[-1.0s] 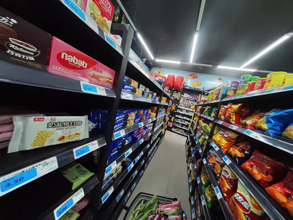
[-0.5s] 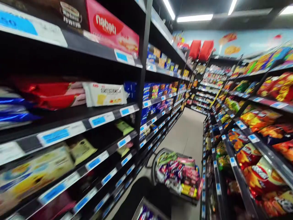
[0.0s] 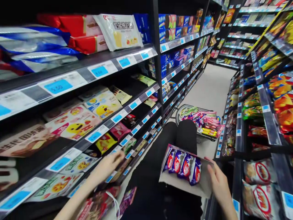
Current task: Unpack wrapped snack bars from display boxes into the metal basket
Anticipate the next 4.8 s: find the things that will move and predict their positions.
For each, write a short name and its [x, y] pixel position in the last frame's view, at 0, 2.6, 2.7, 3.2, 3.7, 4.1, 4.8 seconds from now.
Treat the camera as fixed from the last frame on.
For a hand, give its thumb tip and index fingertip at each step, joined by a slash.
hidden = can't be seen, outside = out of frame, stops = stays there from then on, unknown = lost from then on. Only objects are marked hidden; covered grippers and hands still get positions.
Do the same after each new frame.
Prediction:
purple Nabati display box: [185, 171] [182, 139] [187, 138] [190, 123] [184, 136] [184, 149] [186, 127]
pink, purple and white snack pack: [195, 171] [186, 142] [190, 129] [191, 113] [183, 104] [190, 121] [191, 125]
left hand: [127, 145]/[125, 148] [185, 150]/[190, 141] [188, 137]/[191, 129] [186, 116]/[186, 113] [180, 108]/[178, 104] [183, 125]/[181, 129] [186, 128]/[189, 121]
right hand: [208, 165]/[205, 159] [205, 143]/[200, 142] [207, 139]/[202, 139] [203, 127]/[201, 121] [203, 140]/[199, 137] [203, 158]/[200, 149] [200, 131]/[199, 127]

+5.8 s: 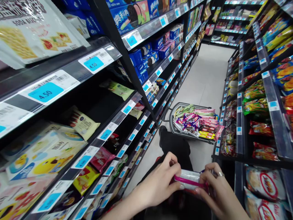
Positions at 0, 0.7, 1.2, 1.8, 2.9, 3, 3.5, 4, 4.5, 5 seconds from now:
pink, purple and white snack pack: [190, 181] [183, 194] [189, 191] [188, 179] [194, 191] [190, 202] [174, 162] [177, 164] [181, 168] [184, 172]
left hand: [178, 185]/[178, 181] [171, 196]/[170, 192] [176, 180]/[175, 185] [187, 180]/[177, 176] [166, 163]/[187, 161] [170, 168]/[190, 160] [179, 170]/[176, 146] [177, 166]/[176, 147] [179, 170]/[173, 147] [177, 167]/[183, 163]
right hand: [200, 183]/[201, 186] [194, 191]/[197, 195] [201, 190]/[204, 194] [200, 188]/[202, 192] [215, 201]/[217, 210] [207, 198]/[211, 211] [188, 178]/[189, 164] [192, 181]/[190, 168] [198, 179]/[193, 167] [202, 181]/[194, 171]

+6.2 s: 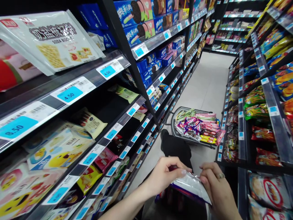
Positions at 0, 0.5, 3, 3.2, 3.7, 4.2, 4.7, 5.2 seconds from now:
purple Nabati display box: [176, 205] [176, 205] [176, 205] [176, 205] [177, 186] [180, 174] [182, 164] [175, 167]
pink, purple and white snack pack: [191, 186] [188, 197] [191, 191] [202, 177] [188, 131] [181, 126] hidden hidden
pink, purple and white snack pack: hidden hidden hidden hidden hidden hidden [187, 158] [174, 160]
left hand: [187, 173]/[188, 177] [185, 179]/[181, 182] [176, 167]/[173, 173] [166, 168]/[166, 173] [175, 184]/[179, 175] unknown
right hand: [203, 176]/[198, 182] [207, 183]/[199, 195] [211, 192]/[199, 183] [215, 173]/[206, 169] [191, 129]/[192, 129] [182, 121]/[182, 121] [203, 163]/[203, 150] [194, 178]/[197, 162]

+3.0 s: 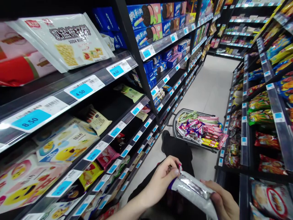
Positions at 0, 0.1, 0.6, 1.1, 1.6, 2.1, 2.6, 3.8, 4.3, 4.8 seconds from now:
purple Nabati display box: [176, 205] [176, 205] [179, 187] [182, 175] [184, 165] [176, 168] [182, 167] [142, 135] [130, 129] [130, 129]
pink, purple and white snack pack: [193, 193] [204, 180] [190, 133] [183, 128] hidden hidden hidden hidden hidden hidden
pink, purple and white snack pack: hidden hidden hidden hidden [189, 160] [175, 162] [163, 181] [156, 183] [138, 162] [173, 148]
left hand: [178, 168]/[175, 173] [169, 168]/[167, 173] [176, 185]/[180, 177] unknown
right hand: [213, 195]/[201, 185] [217, 176]/[208, 172] [193, 131]/[194, 131] [184, 123]/[185, 123] [205, 166]/[205, 153] [195, 180]/[199, 164] [199, 174]/[196, 161] [144, 129]/[148, 124] unknown

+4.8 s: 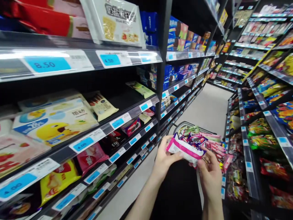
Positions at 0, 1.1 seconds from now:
pink, purple and white snack pack: [185, 150] [197, 169]
left hand: [184, 154]/[175, 139] [194, 169]/[194, 167]
right hand: [197, 158]/[201, 146] [203, 165]/[205, 169]

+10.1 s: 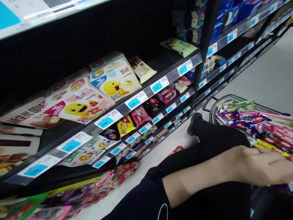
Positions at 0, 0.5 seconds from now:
left hand: outside/[286, 173] outside/[277, 171]

